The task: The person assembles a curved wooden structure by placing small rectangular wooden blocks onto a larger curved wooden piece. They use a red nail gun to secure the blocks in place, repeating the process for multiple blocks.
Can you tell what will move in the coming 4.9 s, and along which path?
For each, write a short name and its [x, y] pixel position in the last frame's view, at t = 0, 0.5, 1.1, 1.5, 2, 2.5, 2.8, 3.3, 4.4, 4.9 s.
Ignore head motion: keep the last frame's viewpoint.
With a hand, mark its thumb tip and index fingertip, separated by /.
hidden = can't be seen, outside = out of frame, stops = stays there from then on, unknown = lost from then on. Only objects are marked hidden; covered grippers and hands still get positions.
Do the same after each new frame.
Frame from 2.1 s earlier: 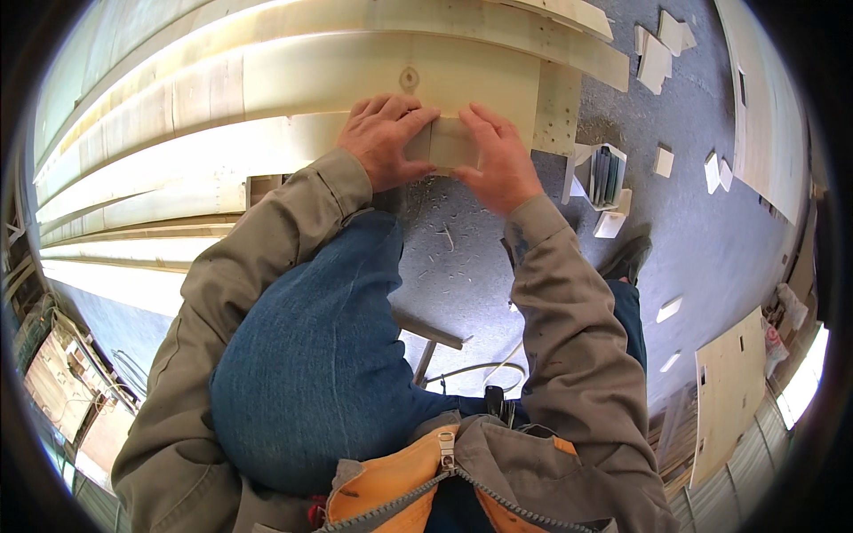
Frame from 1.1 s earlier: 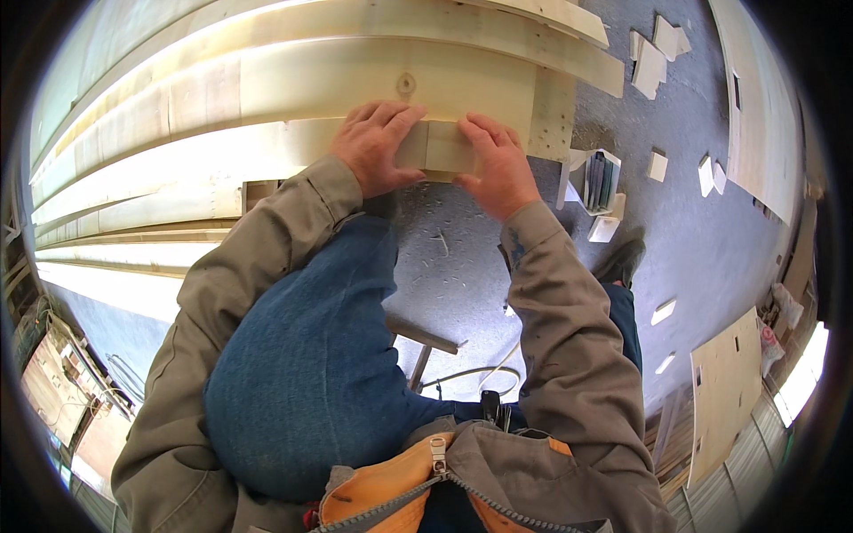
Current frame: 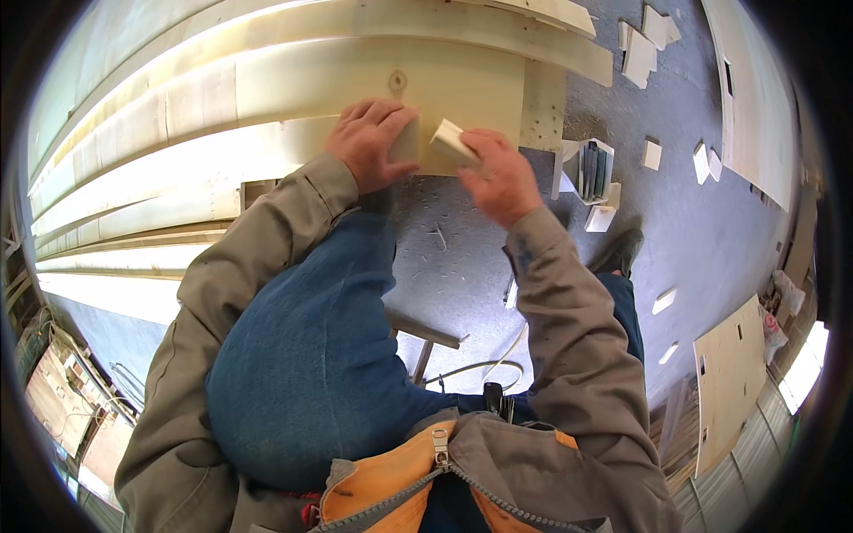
red pneumatic nail gun: [513, 290] [513, 290] [513, 290] [513, 290] [513, 290] [543, 266] [545, 267] [546, 265] [541, 264] [528, 282]
right hand: [460, 171]/[464, 134] [454, 155]/[471, 108] [457, 163]/[453, 115] [455, 163]/[453, 115] [533, 212]/[558, 183] [532, 289]/[550, 283] [536, 291]/[554, 287] [526, 277]/[536, 271] [534, 280]/[546, 270] [518, 295]/[524, 278]

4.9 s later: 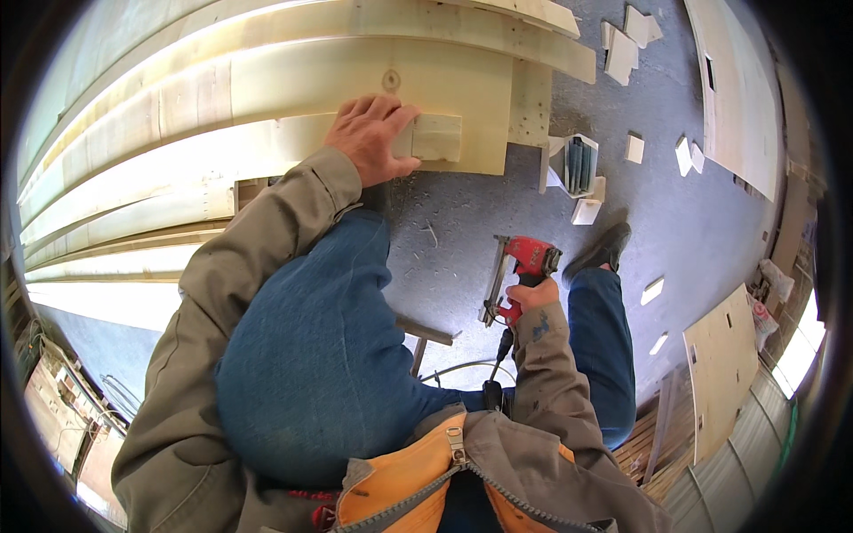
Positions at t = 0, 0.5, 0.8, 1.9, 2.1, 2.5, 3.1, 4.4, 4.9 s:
red pneumatic nail gun: [524, 269] [489, 234] [450, 220] [426, 206] [428, 203] [424, 204] [430, 215] [429, 163] [426, 165]
right hand: [509, 289]/[515, 272] [468, 267]/[471, 231] [424, 252]/[426, 252] [401, 241]/[426, 197] [399, 234]/[417, 204] [400, 240]/[432, 195] [407, 256]/[437, 206] [405, 203]/[437, 157] [405, 205]/[437, 157]

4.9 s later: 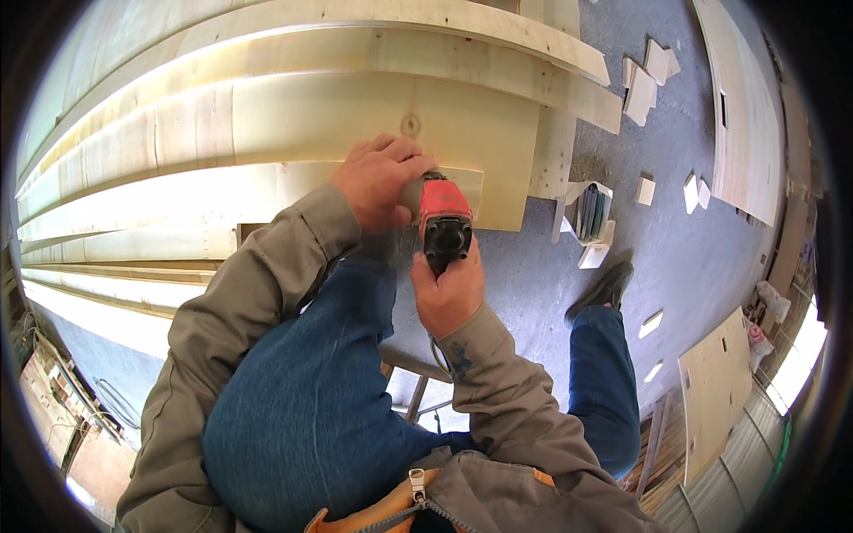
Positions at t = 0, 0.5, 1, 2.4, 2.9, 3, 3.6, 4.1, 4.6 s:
red pneumatic nail gun: [444, 220] [444, 219] [442, 241] [440, 237] [433, 233] [435, 234] [431, 249] stops
left hand: [410, 206]/[432, 164] [400, 208]/[431, 164] [414, 189]/[431, 163] [449, 171]/[436, 157] stops
right hand: [419, 261]/[455, 211] [420, 258]/[449, 206] [421, 283]/[447, 232] [413, 275]/[437, 229] [408, 275]/[447, 222] [408, 277]/[448, 224] [407, 291]/[446, 238] stops

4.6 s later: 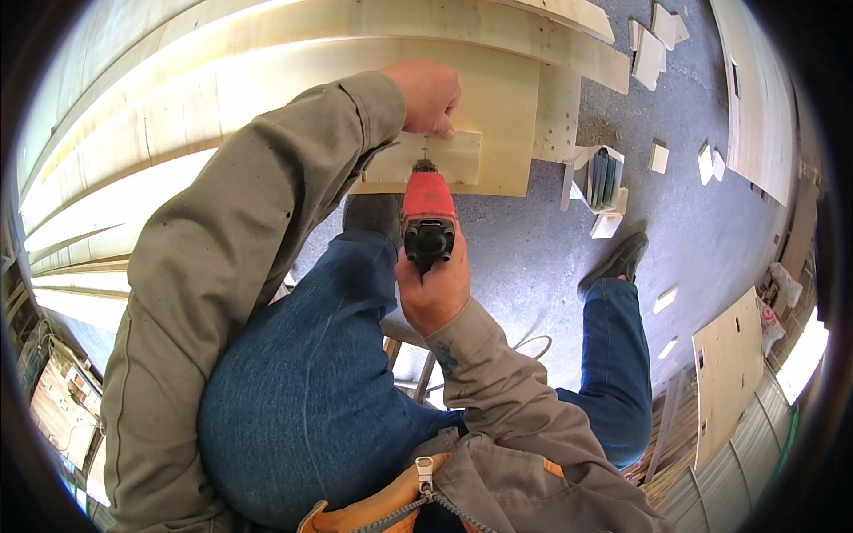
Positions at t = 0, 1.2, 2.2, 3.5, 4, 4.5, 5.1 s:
small rectangular wooden block: [454, 156] [454, 156] [454, 156] [451, 158] [460, 144] [460, 127] [459, 123]
long narrow plywood strip: [164, 184] [164, 184] [164, 184] [223, 177] [193, 165] [190, 151] [226, 138]
red pneumatic nail gun: [428, 216] [435, 228] [429, 226] [492, 275] [506, 270] [512, 263] [520, 271]
left hand: [444, 135]/[431, 119] [444, 134]/[430, 118] [444, 135]/[430, 119] [345, 186]/[368, 140] [339, 152]/[345, 126] [353, 135]/[361, 91] [342, 145]/[351, 92]
right hand: [405, 262]/[445, 206] [410, 272]/[436, 218] [403, 268]/[440, 212] [473, 306]/[489, 277] [485, 299]/[499, 272] [497, 288]/[500, 270] [491, 300]/[501, 272]

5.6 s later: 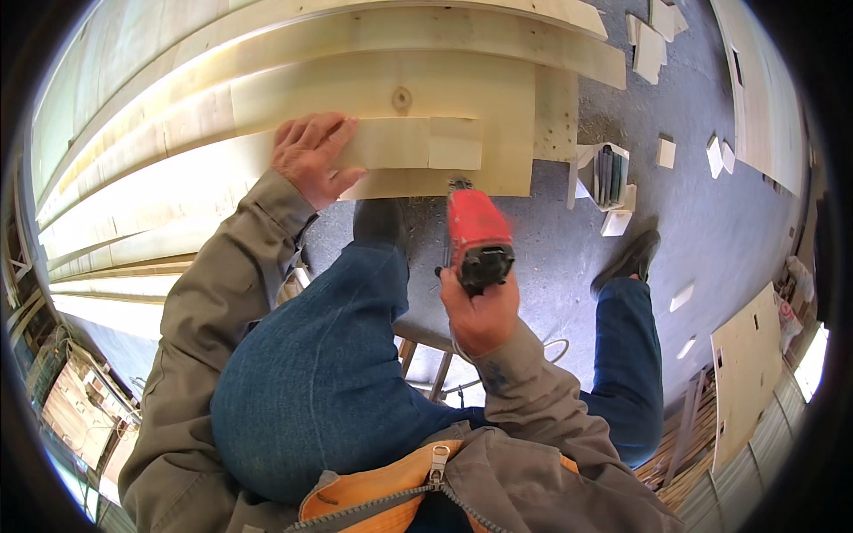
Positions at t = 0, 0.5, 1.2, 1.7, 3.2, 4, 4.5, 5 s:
red pneumatic nail gun: [478, 240] [448, 191] [442, 180] [444, 179] [445, 186] [443, 198] [443, 201] [445, 212]
right hand: [449, 274]/[461, 250] [417, 231]/[447, 182] [415, 223]/[448, 170] [416, 224]/[448, 170] [421, 229]/[450, 172] [420, 244]/[449, 187] [421, 248]/[450, 191] [420, 254]/[450, 197]

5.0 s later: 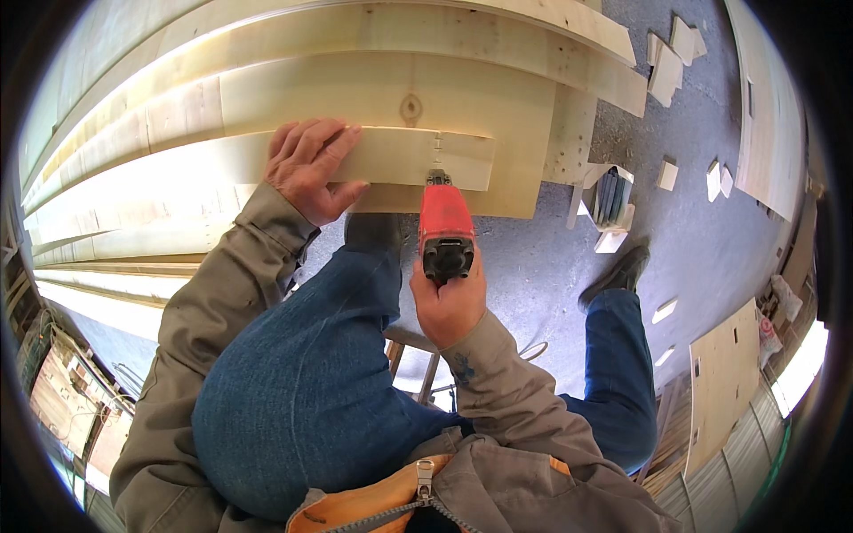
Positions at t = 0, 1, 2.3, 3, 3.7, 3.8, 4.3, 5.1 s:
red pneumatic nail gun: [446, 231] [443, 232] [441, 231] [433, 241] [431, 252] [428, 260] [457, 267] [534, 286]
right hand: [418, 272]/[453, 216] [416, 276]/[451, 220] [412, 274]/[447, 220] [405, 280]/[448, 230] [401, 290]/[439, 239] [403, 298]/[439, 246] [433, 299]/[449, 267] [536, 297]/[530, 279]

